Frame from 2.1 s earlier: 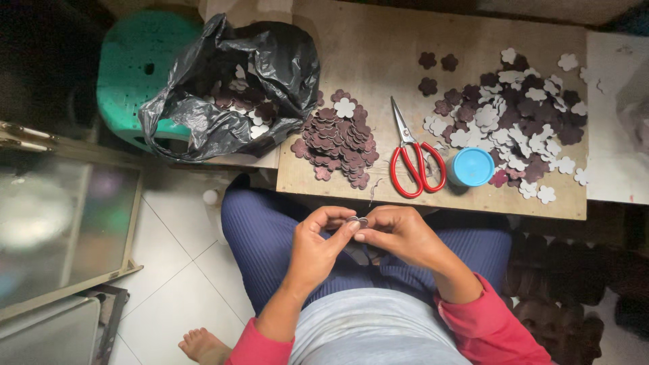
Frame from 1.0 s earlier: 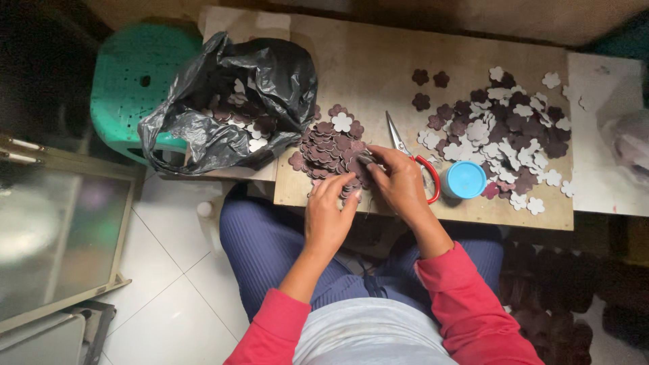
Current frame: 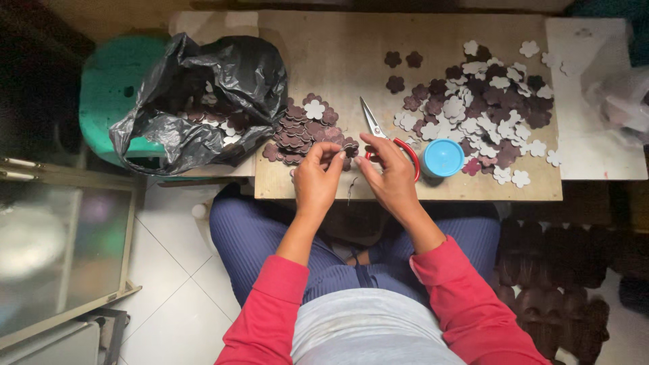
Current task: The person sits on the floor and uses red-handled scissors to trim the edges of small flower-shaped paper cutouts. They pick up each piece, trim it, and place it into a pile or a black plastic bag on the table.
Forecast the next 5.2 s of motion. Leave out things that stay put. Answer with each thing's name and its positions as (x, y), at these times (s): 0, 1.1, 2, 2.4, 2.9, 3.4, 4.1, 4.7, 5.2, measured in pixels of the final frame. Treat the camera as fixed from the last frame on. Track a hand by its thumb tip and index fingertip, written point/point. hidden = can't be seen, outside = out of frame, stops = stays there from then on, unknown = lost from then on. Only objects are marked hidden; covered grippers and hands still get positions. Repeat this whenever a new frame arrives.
black plastic bag: (203, 105) (203, 105) (203, 105) (203, 105) (203, 105) (217, 107) (212, 106) stops
maroon flower cutout: (343, 152) (388, 194) (352, 195) (333, 206) (197, 90) (218, 42) stops
maroon flower cutout: hidden hidden hidden hidden hidden hidden (345, 187) (348, 196) (348, 205)
left hand: (342, 154)/(338, 150) (383, 194)/(382, 194) (345, 202)/(339, 193) (322, 204)/(319, 197) (175, 85)/(158, 81) (281, 75)/(271, 51) (338, 186)/(338, 185) (340, 194)/(339, 193) (342, 205)/(337, 189)
right hand: (359, 160)/(362, 139) (383, 218)/(381, 206) (354, 207)/(352, 201) (343, 209)/(340, 206) (319, 156)/(310, 130) (321, 154)/(319, 145) (352, 198)/(353, 185) (352, 203)/(353, 198) (347, 216)/(349, 212)

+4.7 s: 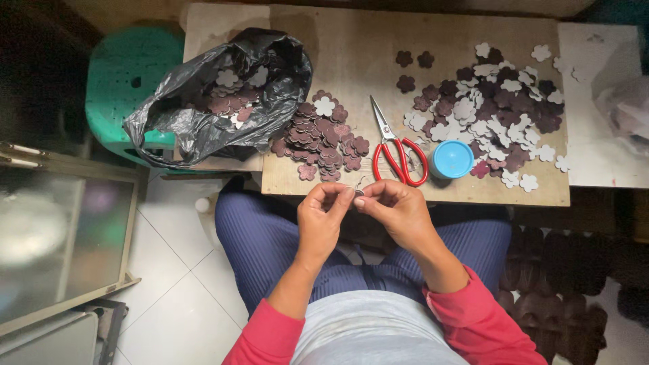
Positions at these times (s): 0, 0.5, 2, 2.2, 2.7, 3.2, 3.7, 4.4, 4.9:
maroon flower cutout: (358, 194) (358, 204) (372, 186) (371, 195) (357, 198) (359, 193) (353, 192) (245, 104) (245, 104)
maroon flower cutout: hidden hidden hidden hidden hidden hidden hidden (352, 145) (362, 178)
left hand: (349, 192)/(348, 191) (351, 203)/(346, 187) (368, 189)/(368, 187) (368, 197)/(369, 199) (340, 191)/(348, 182) (352, 196)/(350, 189) (345, 191)/(343, 185) (315, 147)/(301, 125) (357, 190)/(354, 175)
right hand: (360, 201)/(362, 197) (355, 214)/(356, 210) (379, 194)/(381, 187) (377, 199)/(376, 194) (364, 206)/(365, 207) (360, 203)/(357, 198) (356, 199)/(352, 195) (349, 148)/(356, 140) (371, 185)/(373, 170)

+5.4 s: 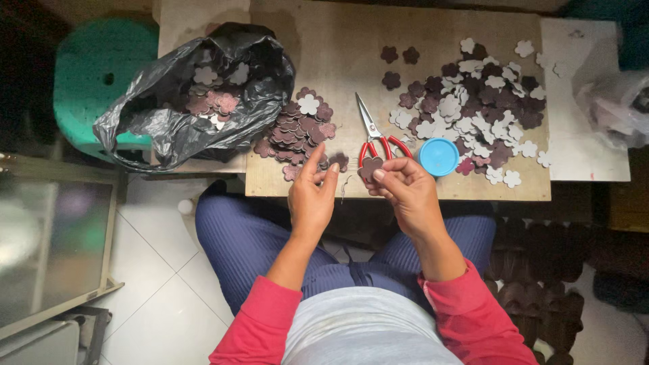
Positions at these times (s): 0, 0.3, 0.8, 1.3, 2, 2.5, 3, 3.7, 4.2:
maroon flower cutout: (371, 169) (370, 182) (364, 191) (363, 197) (362, 203) (354, 199) (339, 196) hidden hidden
maroon flower cutout with white back: (338, 161) (333, 140) stops
maroon flower cutout: (338, 162) (338, 162) (338, 162) (338, 162) (338, 162) (338, 162) (338, 162) (339, 165) (347, 195)
left hand: (337, 167)/(322, 148) (367, 179)/(365, 176) (356, 195)/(354, 197) (357, 201)/(348, 184) (360, 200)/(358, 188) (349, 201)/(346, 190) (333, 193)/(329, 186) (304, 166)/(300, 154) (337, 193)/(338, 195)
right hand: (381, 172)/(384, 167) (385, 185)/(383, 175) (375, 195)/(369, 195) (366, 211)/(365, 204) (371, 204)/(369, 205) (358, 207)/(358, 207) (340, 213)/(341, 208) (335, 166)/(343, 151) (360, 185)/(350, 185)

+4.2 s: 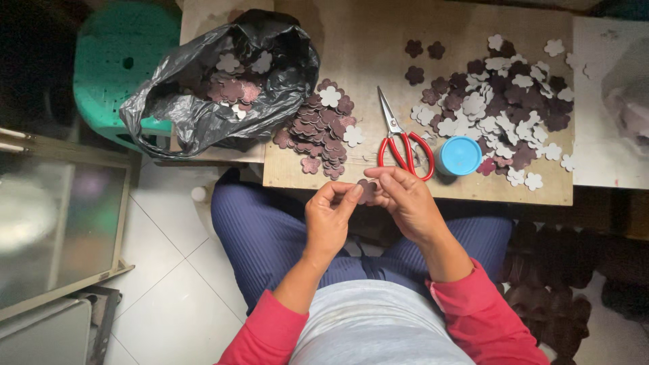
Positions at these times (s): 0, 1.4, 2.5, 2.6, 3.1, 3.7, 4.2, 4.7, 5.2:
maroon flower cutout with white back: (353, 136) (353, 136) (353, 136) (353, 136) (357, 152) (370, 189) (373, 195) (364, 196) (269, 115)
maroon flower cutout: (366, 191) (351, 187) (336, 173) (299, 138) hidden hidden hidden hidden hidden
left hand: (358, 188)/(358, 190) (349, 193)/(341, 174) (334, 169)/(332, 163) (303, 140)/(297, 131) (331, 147)/(327, 139) (368, 191)/(368, 189) (374, 205)/(364, 183) (362, 205)/(358, 190) (268, 128)/(253, 113)
right hand: (381, 181)/(370, 180) (363, 197)/(356, 199) (362, 182)/(359, 177) (362, 157)/(364, 143) (363, 162)/(367, 152) (378, 193)/(377, 191) (396, 187)/(383, 190) (373, 204)/(370, 199) (337, 153)/(344, 125)

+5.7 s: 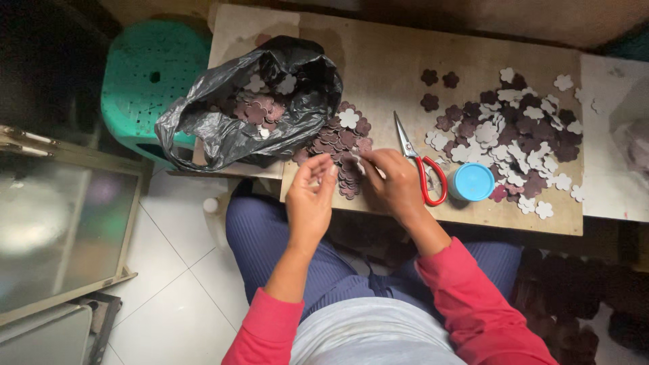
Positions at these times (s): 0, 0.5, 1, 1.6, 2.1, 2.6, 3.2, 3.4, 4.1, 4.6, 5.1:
maroon flower cutout: (358, 159) (381, 207) (394, 222) (392, 220) (382, 215) (378, 215) (373, 213) (366, 216) hidden hidden hidden
maroon flower cutout: hidden hidden hidden hidden hidden hidden hidden hidden (349, 162) (374, 190) (396, 220)
left hand: (335, 166)/(328, 154) (373, 209)/(368, 196) (385, 225)/(385, 212) (386, 222)/(384, 212) (377, 216)/(368, 206) (372, 214)/(362, 206) (368, 217)/(359, 208) (365, 223)/(357, 213) (247, 111)/(221, 96) (367, 193)/(362, 182) (389, 209)/(387, 206)
right hand: (361, 162)/(362, 152) (403, 212)/(395, 201) (400, 225)/(396, 227) (393, 232)/(390, 233) (424, 208)/(394, 213) (415, 206)/(391, 209) (380, 224)/(378, 219) (377, 218)/(374, 218) (344, 163)/(354, 147) (377, 196)/(382, 190) (399, 208)/(397, 209)

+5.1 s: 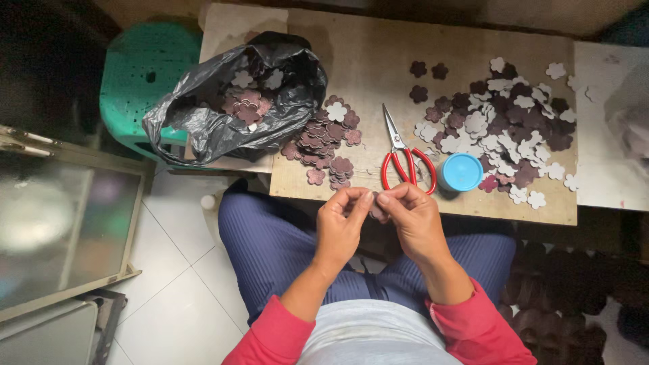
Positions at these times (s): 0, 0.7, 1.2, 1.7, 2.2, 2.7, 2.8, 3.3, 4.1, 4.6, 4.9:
maroon flower cutout: (376, 207) (380, 210) (368, 204) (344, 201) (243, 100) hidden hidden hidden hidden hidden hidden
maroon flower cutout: hidden (341, 167) (341, 167) (341, 167) (339, 165) (363, 186) (366, 190) (379, 193) (390, 191) (391, 193) (393, 195)
left hand: (373, 198)/(372, 195) (381, 214)/(379, 203) (360, 200)/(364, 192) (341, 202)/(340, 191) (243, 107)/(213, 83) (362, 192)/(360, 190) (364, 195)/(364, 193) (374, 189)/(374, 185) (379, 186)/(385, 175) (386, 195)/(384, 180) (385, 192)/(386, 180)
right hand: (384, 197)/(383, 198) (386, 201)/(382, 200) (384, 203)/(372, 204) (363, 205)/(352, 201) (335, 169)/(342, 152) (376, 189)/(371, 185) (382, 189)/(374, 187) (401, 197)/(390, 191) (401, 193)/(399, 193) (424, 187)/(406, 185) (419, 189)/(404, 185)

